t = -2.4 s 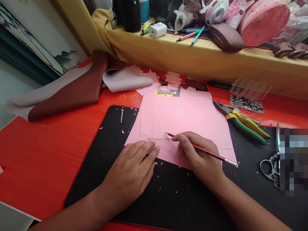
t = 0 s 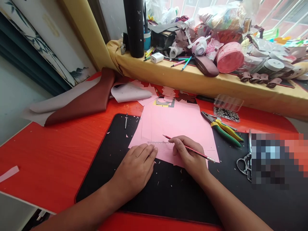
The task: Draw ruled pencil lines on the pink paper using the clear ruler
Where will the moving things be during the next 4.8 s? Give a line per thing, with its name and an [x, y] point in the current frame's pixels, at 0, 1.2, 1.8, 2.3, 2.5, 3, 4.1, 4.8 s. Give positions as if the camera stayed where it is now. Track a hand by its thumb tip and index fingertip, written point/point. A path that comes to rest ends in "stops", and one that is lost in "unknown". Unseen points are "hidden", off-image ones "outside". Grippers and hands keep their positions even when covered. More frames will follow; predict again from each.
red pencil with eraser tip: [189, 148] [172, 139] [171, 139] [171, 140] [172, 139] [171, 140] [171, 141] [174, 142]
right hand: [173, 138]/[168, 143] [156, 131]/[155, 144] [155, 132]/[155, 144] [155, 132]/[155, 145] [157, 131]/[155, 144] [155, 133]/[154, 145] [155, 134]/[153, 145] [159, 135]/[158, 146]

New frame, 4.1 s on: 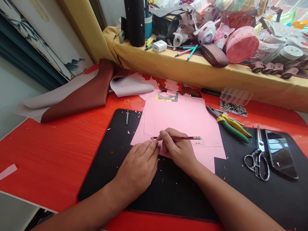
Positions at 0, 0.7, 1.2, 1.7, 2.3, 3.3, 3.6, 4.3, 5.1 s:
red pencil with eraser tip: [176, 137] [180, 138] [197, 141] [202, 140] [203, 140] [203, 139] [204, 139] [203, 139] [210, 140]
clear plastic ruler: [172, 143] [175, 143] [176, 143] [175, 142] [175, 142] [175, 142] [175, 142] [175, 142] [178, 146]
right hand: [160, 130]/[156, 142] [163, 131]/[163, 143] [181, 132]/[178, 143] [184, 131]/[181, 143] [186, 130]/[182, 143] [186, 129]/[182, 142] [187, 129]/[182, 142] [186, 130]/[182, 141] [194, 129]/[187, 140]

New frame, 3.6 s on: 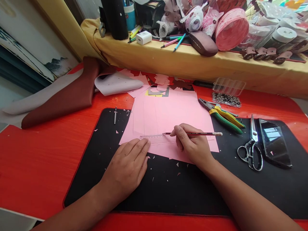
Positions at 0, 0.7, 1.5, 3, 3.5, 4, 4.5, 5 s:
clear plastic ruler: [165, 139] [165, 139] [168, 142] [159, 165] stops
left hand: [146, 155]/[152, 143] [147, 155]/[152, 142] [147, 153]/[152, 144] [152, 156]/[159, 149] stops
right hand: [174, 124]/[171, 138] [174, 125]/[171, 138] [180, 124]/[175, 136] [175, 125]/[169, 136] [173, 126]/[168, 138] stops

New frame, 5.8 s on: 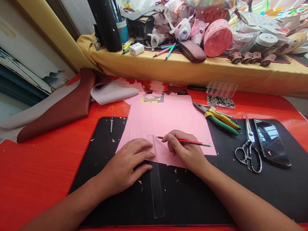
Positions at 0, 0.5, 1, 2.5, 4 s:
red pencil with eraser tip: [183, 141] [182, 142] [180, 142] [181, 142] [174, 142]
clear plastic ruler: [154, 173] [154, 174] [154, 174] [154, 174] [137, 177]
left hand: [149, 162]/[156, 156] [148, 162]/[156, 157] [149, 162]/[155, 157] [149, 162]/[155, 157] [132, 168]/[139, 160]
right hand: [166, 133]/[163, 145] [165, 134]/[161, 145] [163, 134]/[160, 145] [163, 134]/[161, 145] [157, 132]/[155, 143]

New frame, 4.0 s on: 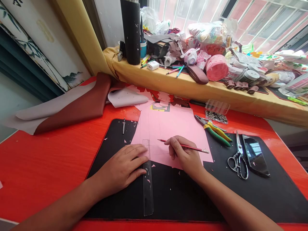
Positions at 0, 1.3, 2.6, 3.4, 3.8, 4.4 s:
red pencil with eraser tip: [183, 146] [175, 144] [173, 145] stops
right hand: [169, 136]/[165, 146] [161, 136]/[158, 147] [159, 138]/[156, 147] stops

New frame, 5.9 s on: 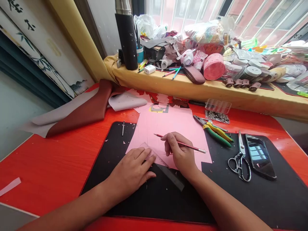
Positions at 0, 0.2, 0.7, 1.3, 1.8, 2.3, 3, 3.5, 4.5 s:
red pencil with eraser tip: [180, 143] [179, 144] [187, 139] [184, 140] [183, 141] [183, 141] [185, 141] stops
clear plastic ruler: [161, 166] [164, 155] [164, 148] [163, 144] [164, 145] [164, 145] [164, 144] stops
left hand: [155, 171]/[155, 157] [161, 168]/[158, 152] [156, 164]/[152, 150] [156, 162]/[155, 148] [165, 179]/[165, 178] [152, 159]/[156, 152] [154, 160]/[157, 150] stops
right hand: [167, 132]/[161, 142] [166, 134]/[160, 144] [175, 130]/[170, 141] [170, 133]/[167, 142] stops

